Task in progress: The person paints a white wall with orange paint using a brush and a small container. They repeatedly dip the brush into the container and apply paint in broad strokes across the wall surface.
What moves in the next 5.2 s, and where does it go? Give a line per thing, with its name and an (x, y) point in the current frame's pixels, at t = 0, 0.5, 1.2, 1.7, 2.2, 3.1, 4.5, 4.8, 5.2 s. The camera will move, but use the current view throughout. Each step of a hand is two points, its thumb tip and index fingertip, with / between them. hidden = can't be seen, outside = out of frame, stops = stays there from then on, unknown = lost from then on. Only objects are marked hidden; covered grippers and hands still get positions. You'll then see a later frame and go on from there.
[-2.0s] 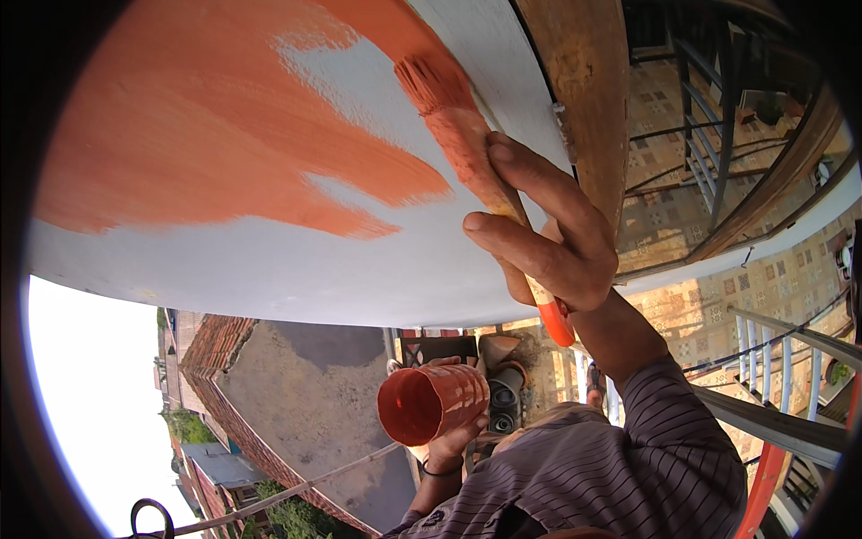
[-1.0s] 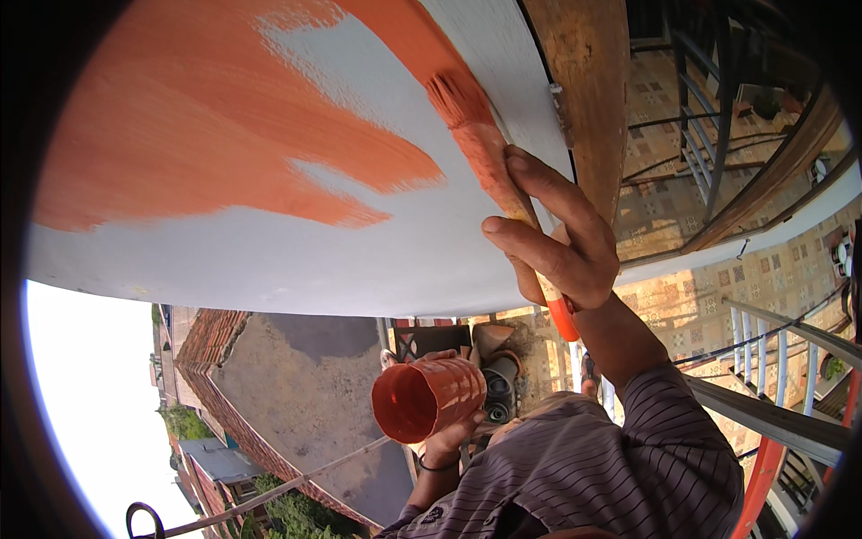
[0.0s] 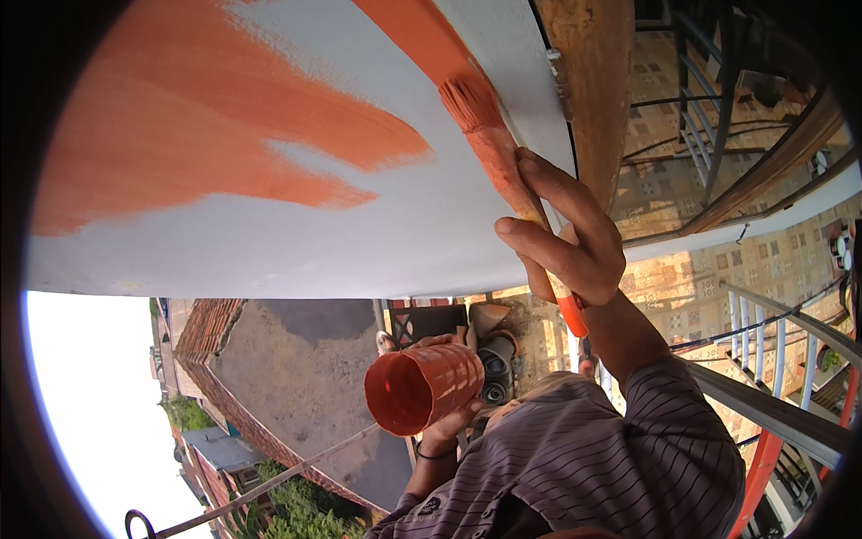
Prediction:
paintbrush with orange-tipped wooden handle: (513, 189) (448, 157) (470, 161) (486, 167) (504, 178) (501, 162) (535, 189) (528, 233) (477, 196)
right hand: (496, 237)/(498, 221) (456, 207)/(450, 204) (472, 213)/(472, 200) (483, 217)/(483, 206) (495, 228)/(497, 207) (492, 212)/(493, 198) (520, 228)/(527, 214) (518, 276)/(520, 260) (480, 242)/(465, 250)

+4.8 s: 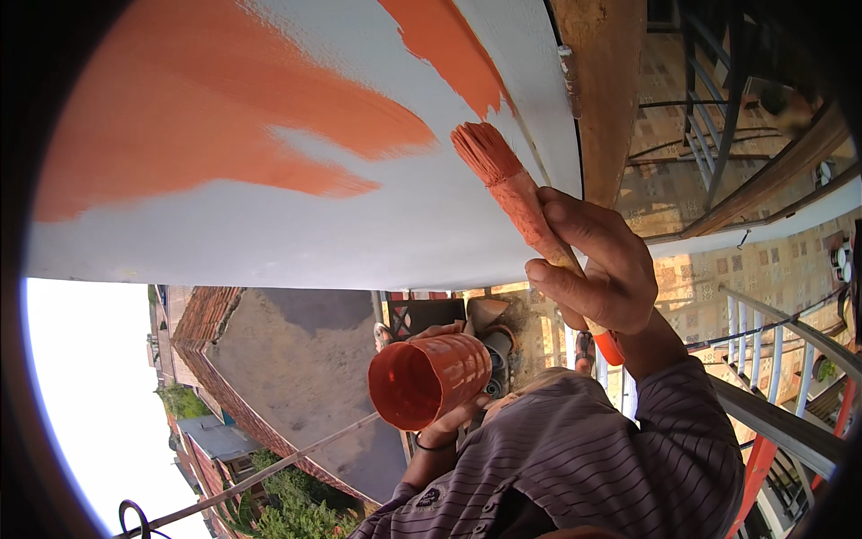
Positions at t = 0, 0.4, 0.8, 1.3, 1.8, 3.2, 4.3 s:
paintbrush with orange-tipped wooden handle: (539, 229) (492, 190) (397, 84) outside (396, 197) (397, 71) (526, 264)
small orange paint container: (428, 380) (433, 370) (435, 360) (435, 357) (441, 348) (441, 350) (451, 362)
left hand: (491, 396)/(439, 327) (493, 394)/(451, 330) (492, 386)/(444, 324) (487, 386)/(431, 329) (490, 378)/(442, 330) (487, 380)/(442, 331) (498, 397)/(454, 342)
right hand: (526, 272)/(530, 256) (492, 237)/(479, 244) (433, 167)/(405, 159) (434, 44)/(402, 40) (388, 164)/(399, 177) (443, 87)/(432, 90) (525, 278)/(521, 284)

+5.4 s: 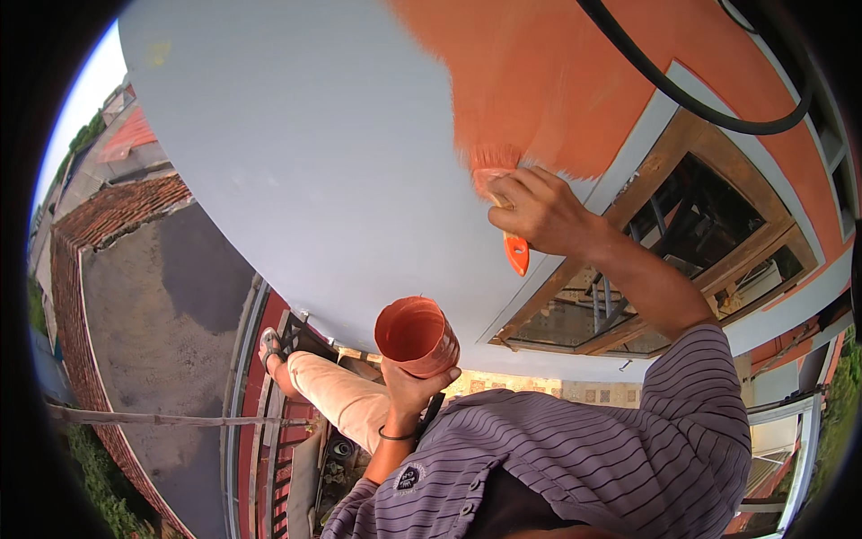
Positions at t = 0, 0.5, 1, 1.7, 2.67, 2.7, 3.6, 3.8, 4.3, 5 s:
paintbrush with orange-tipped wooden handle: (504, 201) (494, 192) (509, 232) (580, 111) (448, 232) (446, 223) (468, 3) (427, 178) (486, 221) (511, 86)
small orange paint container: (416, 337) (413, 332) (412, 334) (405, 343) (394, 350) (392, 350) (386, 347) (385, 346) (401, 345) (395, 344)
left hand: (456, 371)/(425, 329) (453, 364)/(418, 319) (453, 367)/(422, 326) (448, 377)/(418, 338) (441, 381)/(405, 344) (440, 381)/(403, 344) (432, 373)/(387, 336) (430, 372)/(387, 336) (442, 378)/(410, 339) (439, 375)/(404, 338)
right hand: (508, 196)/(511, 199) (506, 181)/(511, 186) (509, 237)/(515, 238) (565, 128)/(565, 129) (443, 223)/(454, 232) (448, 206)/(458, 215) outside (431, 163)/(436, 174) (485, 200)/(484, 200) (498, 85)/(491, 86)

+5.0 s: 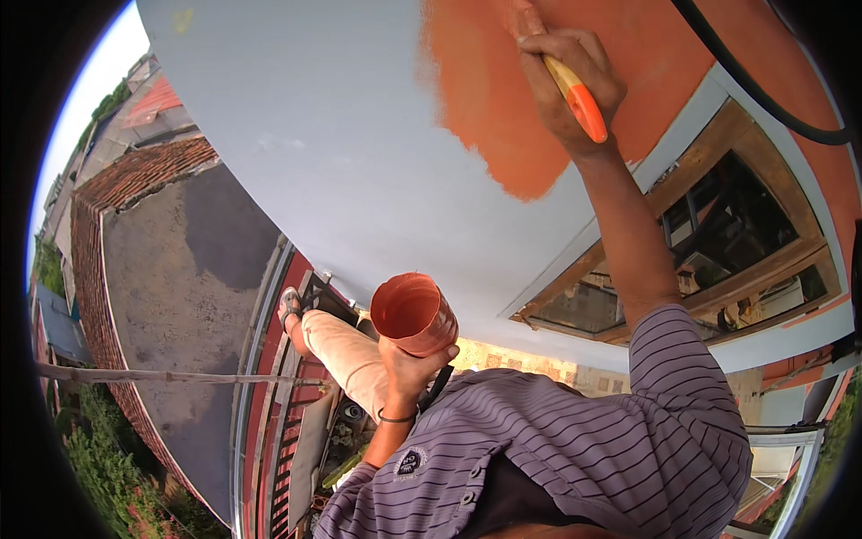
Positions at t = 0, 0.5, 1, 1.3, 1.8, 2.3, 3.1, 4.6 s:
paintbrush with orange-tipped wooden handle: (552, 61) (552, 193) (605, 172) (549, 217) (614, 123) (533, 119) (515, 31) (377, 21)
small orange paint container: (414, 314) (401, 312) (407, 316) (410, 316) (409, 311) (409, 312) (411, 303) (387, 318)
left hand: (455, 349)/(424, 308) (445, 346)/(414, 307) (449, 352)/(418, 308) (453, 354)/(413, 297) (451, 347)/(417, 295) (451, 349)/(424, 305) (450, 336)/(417, 291) (432, 344)/(388, 305)
right hand: (539, 58)/(531, 59) (558, 169)/(558, 170) (588, 181)/(590, 180) (550, 199)/(551, 205) (598, 122)/(603, 124) (528, 120)/(528, 120) (519, 21)/(515, 20) (382, 22)/(379, 29)

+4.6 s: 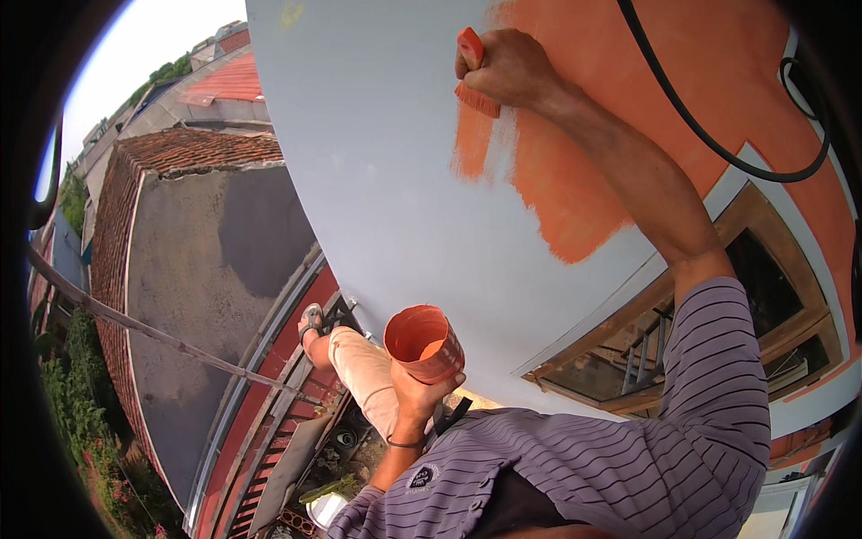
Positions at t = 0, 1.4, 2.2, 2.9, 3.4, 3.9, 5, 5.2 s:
paintbrush with orange-tipped wooden handle: (474, 74) outside outside (493, 139) (464, 69) (474, 210) (520, 200) (610, 29)
small orange paint container: (424, 344) (392, 353) (406, 355) (405, 358) (410, 356) (410, 355) (415, 349) (420, 348)
left hand: (463, 375)/(427, 332) (434, 377)/(392, 342) (448, 386)/(414, 347) (446, 388)/(407, 348) (451, 385)/(412, 346) (451, 384)/(410, 342) (453, 382)/(419, 340) (457, 381)/(421, 334)
right hand: (479, 76)/(474, 82) outside outside (503, 140)/(507, 150) (487, 53)/(497, 60) (487, 204)/(494, 210) (522, 178)/(524, 181) (592, 39)/(598, 43)

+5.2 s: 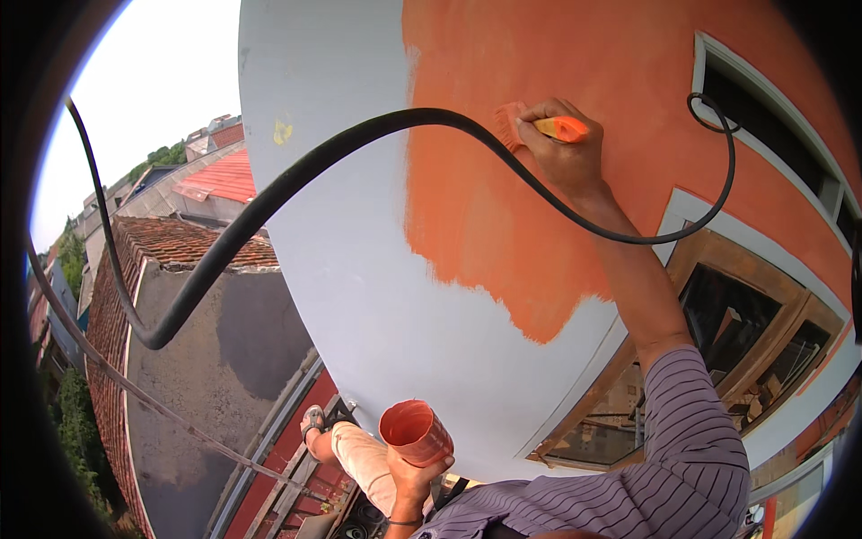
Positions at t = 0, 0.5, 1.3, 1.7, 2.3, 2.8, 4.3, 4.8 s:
paintbrush with orange-tipped wooden handle: (539, 128) (501, 46) (538, 382) (598, 438) (615, 446) (627, 428) (636, 409) (631, 408)
small orange paint container: (416, 433) (416, 432) (449, 429) (489, 421) (514, 435) (517, 433) (522, 429) (521, 427)
left hand: (453, 458)/(416, 421) (453, 456)/(419, 421) (479, 462)/(462, 426) (510, 463)/(497, 410) (532, 477)/(524, 428) (535, 471)/(525, 428) (540, 467)/(524, 421) (539, 466)/(523, 419)
right hand: (525, 141)/(530, 144) (476, 57)/(479, 61) (531, 378)/(537, 376) (608, 432)/(606, 432) (627, 446)/(625, 441) (639, 429)/(637, 422) (648, 409)/(653, 396) (642, 406)/(647, 395)

